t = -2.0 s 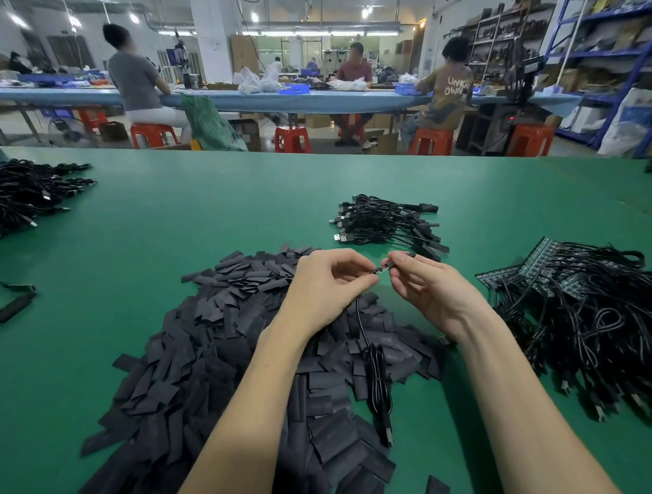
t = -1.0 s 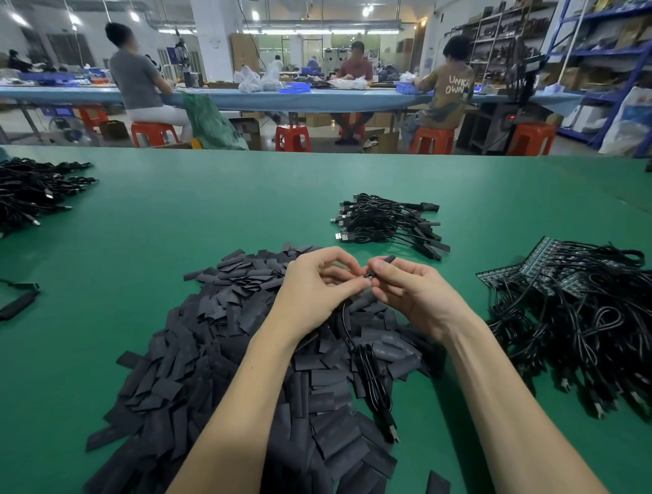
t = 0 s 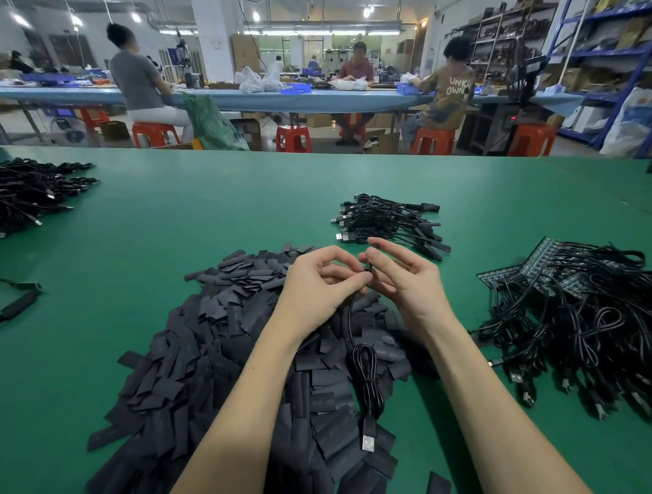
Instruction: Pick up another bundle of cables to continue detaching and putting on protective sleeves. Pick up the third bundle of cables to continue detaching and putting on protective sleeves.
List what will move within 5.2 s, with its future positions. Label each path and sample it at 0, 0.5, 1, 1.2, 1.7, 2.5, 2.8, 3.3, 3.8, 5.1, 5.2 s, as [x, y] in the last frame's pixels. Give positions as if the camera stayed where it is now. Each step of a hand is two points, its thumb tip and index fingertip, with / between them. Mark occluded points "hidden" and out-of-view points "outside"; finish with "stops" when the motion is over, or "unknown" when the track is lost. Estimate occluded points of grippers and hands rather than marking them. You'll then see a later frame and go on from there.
black USB cable with small circuit board: [363, 358] [363, 354] [368, 349] [379, 337] [386, 224] [378, 230] [382, 230] hidden hidden hidden hidden
black heat-shrink sleeve: [373, 265] [371, 263] [381, 262] [404, 240] [430, 250] [435, 252] [435, 252] hidden hidden hidden hidden
bundle of USB cables on circuit board strip: [585, 275] [585, 275] [585, 275] [585, 275] [585, 275] [585, 275] [585, 275] [585, 275] [585, 275] [564, 231] [562, 227]
left hand: [370, 277]/[362, 272] [367, 275]/[359, 270] [385, 288]/[363, 275] [406, 325]/[385, 314] [373, 224]/[379, 217] [371, 252]/[362, 247] [381, 256]/[372, 242] [390, 253]/[386, 253] [467, 233]/[481, 238] [519, 219]/[525, 219] [513, 217]/[521, 217]
right hand: [367, 254]/[367, 242] [366, 254]/[367, 241] [377, 248]/[379, 239] [405, 230]/[405, 224] [447, 247]/[452, 248] [407, 262]/[407, 256] [402, 264]/[398, 260] [405, 265]/[398, 263] [464, 264]/[461, 264] [564, 232]/[552, 234] [565, 231]/[556, 229]

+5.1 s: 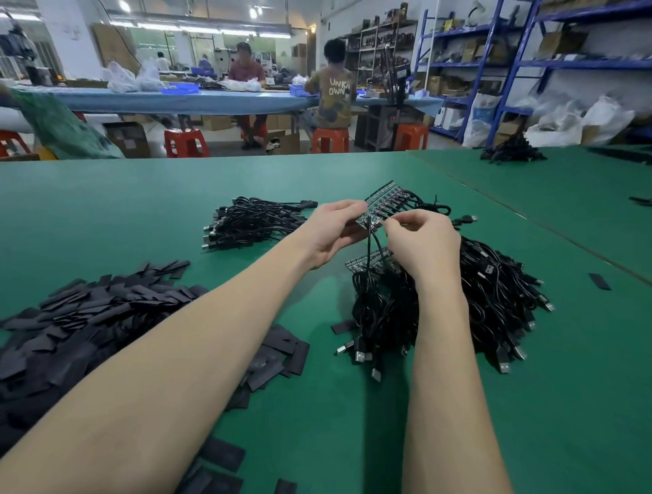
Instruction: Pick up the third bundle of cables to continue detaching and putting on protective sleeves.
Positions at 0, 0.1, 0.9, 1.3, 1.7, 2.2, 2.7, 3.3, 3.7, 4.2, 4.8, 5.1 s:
bundle of USB cables on circuit board strip: [407, 216] [405, 213] [359, 204] [321, 232] [316, 249] [269, 349] [245, 378] [249, 381] [245, 385] [243, 388] [239, 392] [240, 397]
black USB cable with small circuit board: hidden hidden hidden hidden hidden hidden hidden [336, 359] [328, 361] [326, 354] [328, 349] [318, 343]
left hand: [365, 210]/[371, 209] [359, 208]/[366, 208] [317, 168]/[324, 167] [298, 173]/[308, 179] [273, 144]/[291, 147] [215, 273]/[231, 279] [228, 269]/[220, 296] [264, 266]/[236, 301] [255, 277]/[261, 290] [255, 277]/[260, 291] [245, 280]/[250, 294] [246, 278]/[248, 271]
right hand: [391, 218]/[385, 221] [393, 217]/[387, 216] [380, 209]/[379, 206] [367, 173]/[372, 188] [369, 169]/[354, 196] [279, 291]/[276, 297] [260, 318]/[254, 315] [262, 293]/[268, 290] [255, 290]/[257, 289] [259, 287]/[252, 287] [273, 269]/[284, 267] [252, 268]/[259, 266]

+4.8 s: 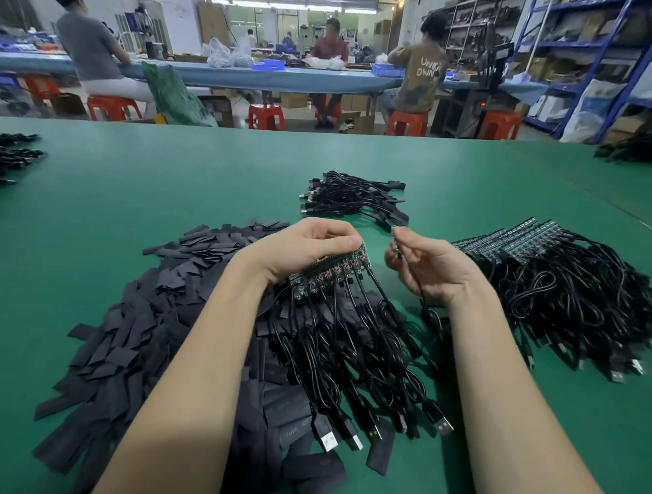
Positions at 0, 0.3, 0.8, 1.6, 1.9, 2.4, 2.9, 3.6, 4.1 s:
black USB cable with small circuit board: [432, 318] [418, 312] [366, 267] [339, 261] [342, 272] stops
black heat-shrink sleeve: hidden hidden hidden [344, 234] [360, 202] [372, 193] [372, 194] [367, 211] [365, 206]
left hand: [360, 242]/[364, 255] [357, 241]/[355, 236] [335, 212]/[327, 207] [324, 216]/[324, 207] [334, 227]/[335, 217] [328, 225]/[334, 218] [329, 229]/[335, 221] [332, 240]/[341, 233] [336, 226]/[330, 218]
right hand: [388, 236]/[396, 236] [363, 233]/[369, 232] [352, 174]/[349, 182] [356, 231]/[347, 229] [355, 208]/[361, 192] [369, 198]/[368, 188] [366, 201]/[368, 190] [368, 217]/[363, 202] [360, 212]/[353, 204]

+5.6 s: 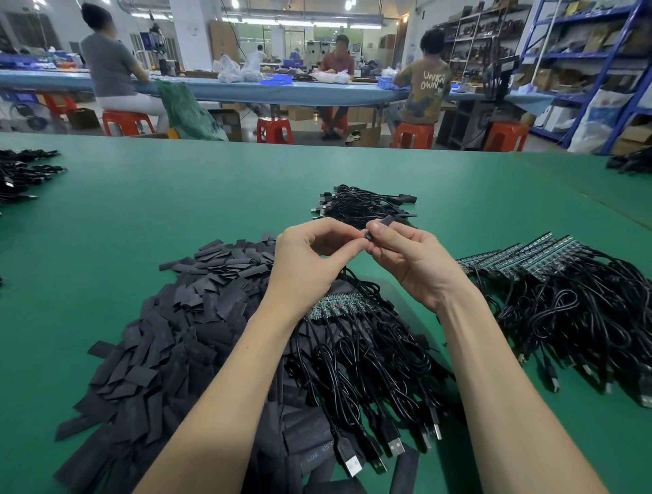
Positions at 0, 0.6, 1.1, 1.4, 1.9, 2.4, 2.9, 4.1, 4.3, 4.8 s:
black USB cable with small circuit board: [361, 288] [360, 287] [359, 287] [359, 286] [358, 286] [358, 286] [367, 278] [371, 219] [374, 221] hidden
black heat-shrink sleeve: [380, 226] [380, 227] [374, 229] [366, 223] [366, 224] [362, 225] [385, 212] [417, 235] [417, 235] hidden
left hand: [367, 243]/[367, 237] [362, 243]/[362, 236] [360, 245]/[360, 239] [356, 239]/[355, 232] [358, 240]/[356, 235] [356, 240]/[353, 237] [368, 229]/[370, 225] [363, 233]/[357, 227] [369, 233]/[366, 228] [362, 266]/[359, 268]
right hand: [373, 229]/[366, 230] [375, 228]/[368, 228] [370, 230]/[363, 230] [369, 214]/[373, 199] [373, 216]/[374, 203] [366, 218]/[370, 206] [356, 261]/[354, 256] [392, 244]/[385, 245] [388, 248]/[381, 251] [363, 285]/[366, 286]

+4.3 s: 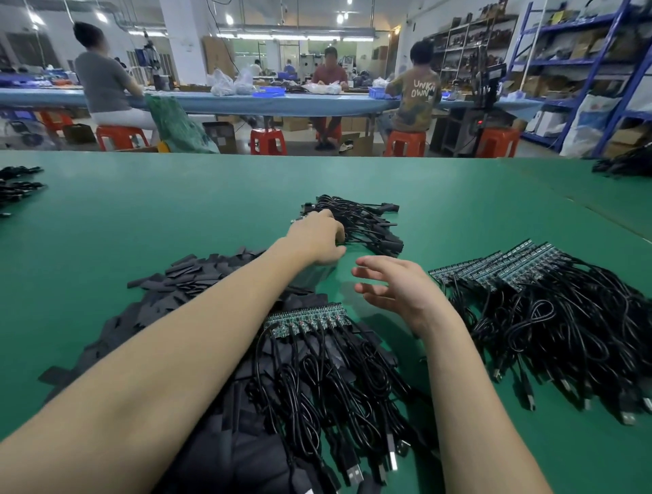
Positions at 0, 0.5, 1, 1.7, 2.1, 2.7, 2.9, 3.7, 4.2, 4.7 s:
black USB cable with small circuit board: hidden hidden [383, 363] [380, 359] [379, 348] [326, 301] [321, 299] [301, 310] [303, 307] [297, 311]
black heat-shrink sleeve: hidden hidden hidden hidden hidden hidden hidden [335, 255] [352, 229] [352, 232]
left hand: [345, 244]/[343, 239] [332, 279]/[329, 281] [332, 287]/[328, 285] [328, 290]/[330, 290] [329, 283]/[327, 284] [327, 252]/[322, 246] [322, 247]/[317, 240] [320, 261]/[321, 255] [316, 259]/[322, 254] [318, 267]/[323, 261]
right hand: [359, 260]/[353, 263] [334, 298]/[337, 300] [333, 281]/[331, 277] [332, 285]/[318, 285] [344, 269]/[348, 262] [345, 263]/[344, 266] [350, 317]/[341, 313] [335, 248]/[333, 248] [348, 233]/[347, 221] [347, 239]/[346, 228]

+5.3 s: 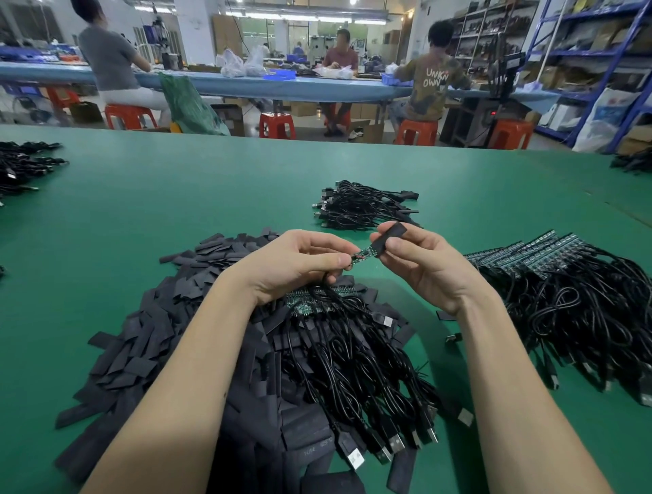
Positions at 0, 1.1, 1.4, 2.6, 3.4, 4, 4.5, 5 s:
black USB cable with small circuit board: [331, 296] [345, 292] [345, 292] [346, 290] [345, 287] [344, 286] [368, 259] [373, 233]
black heat-shrink sleeve: [388, 237] [387, 224] [386, 224] [379, 226] [367, 225] [365, 227] [396, 207] [423, 206]
left hand: [349, 265]/[360, 259] [359, 247]/[359, 235] [361, 248]/[364, 241] [367, 245]/[361, 236] [359, 242]/[353, 234] [360, 242]/[354, 237] [376, 258]/[364, 239] [386, 232]/[385, 226]
right hand: [387, 246]/[379, 230] [383, 228]/[379, 222] [379, 228]/[375, 225] [374, 230]/[368, 227] [365, 221]/[367, 205] [363, 223]/[367, 208] [396, 203]/[404, 193] [429, 201]/[440, 193]

